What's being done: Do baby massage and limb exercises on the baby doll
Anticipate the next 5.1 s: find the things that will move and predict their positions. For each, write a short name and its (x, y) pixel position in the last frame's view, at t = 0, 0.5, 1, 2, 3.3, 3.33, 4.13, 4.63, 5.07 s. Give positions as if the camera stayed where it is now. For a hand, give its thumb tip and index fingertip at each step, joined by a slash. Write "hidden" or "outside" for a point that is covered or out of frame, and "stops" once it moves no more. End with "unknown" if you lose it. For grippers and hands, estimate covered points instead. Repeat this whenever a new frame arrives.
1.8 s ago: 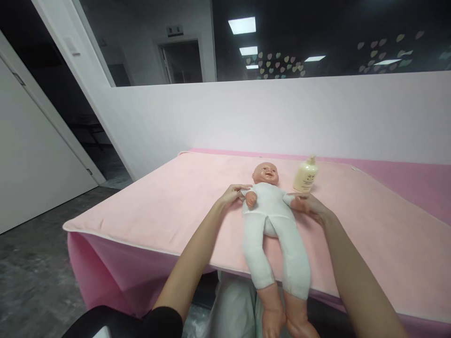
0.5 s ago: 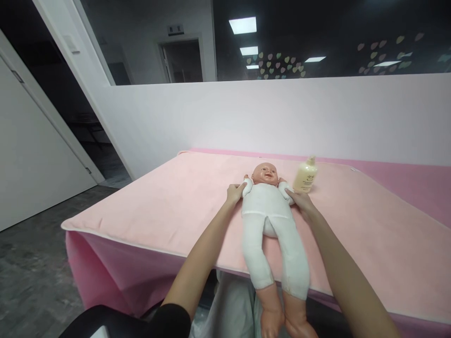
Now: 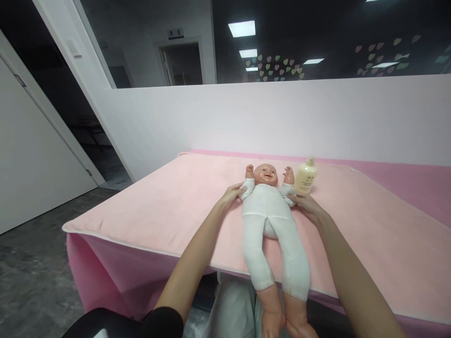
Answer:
left hand: (249, 189)/(251, 183) (241, 199)/(243, 194) (248, 192)/(250, 185) (247, 186)/(249, 186) (245, 203)/(240, 198) (245, 203)/(239, 199) (247, 184)/(242, 187) (249, 186)/(244, 184) (248, 193)/(246, 185)
right hand: (287, 196)/(285, 195) (293, 203)/(288, 198) (289, 199)/(287, 190) (287, 193)/(285, 195) (297, 209)/(294, 203) (297, 210)/(296, 204) (286, 192)/(285, 196) (287, 191)/(284, 194) (288, 198)/(285, 195)

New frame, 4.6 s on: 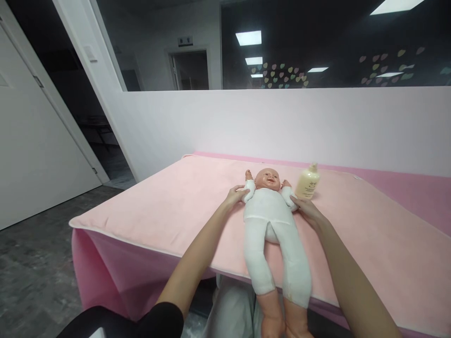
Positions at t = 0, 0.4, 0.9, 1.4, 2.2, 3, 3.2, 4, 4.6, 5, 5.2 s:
left hand: (251, 190)/(246, 188) (251, 196)/(248, 188) (243, 204)/(240, 201) (250, 194)/(249, 191) (248, 187)/(244, 186) (248, 187)/(247, 188) (248, 188)/(249, 188) (245, 206)/(246, 202) (247, 190)/(251, 192) (247, 186)/(248, 195) (247, 185)/(247, 196)
right hand: (289, 196)/(286, 199) (290, 203)/(287, 200) (296, 208)/(289, 204) (291, 202)/(287, 198) (286, 196)/(286, 199) stops

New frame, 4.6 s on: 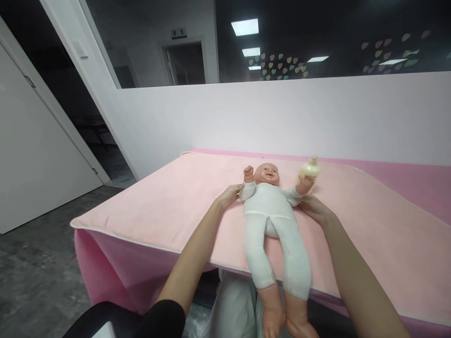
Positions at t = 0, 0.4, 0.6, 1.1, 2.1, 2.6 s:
left hand: (246, 186)/(251, 188) (247, 181)/(248, 190) (246, 181)/(246, 191) (251, 195)/(252, 189) (248, 190)/(252, 190) (250, 184)/(252, 188)

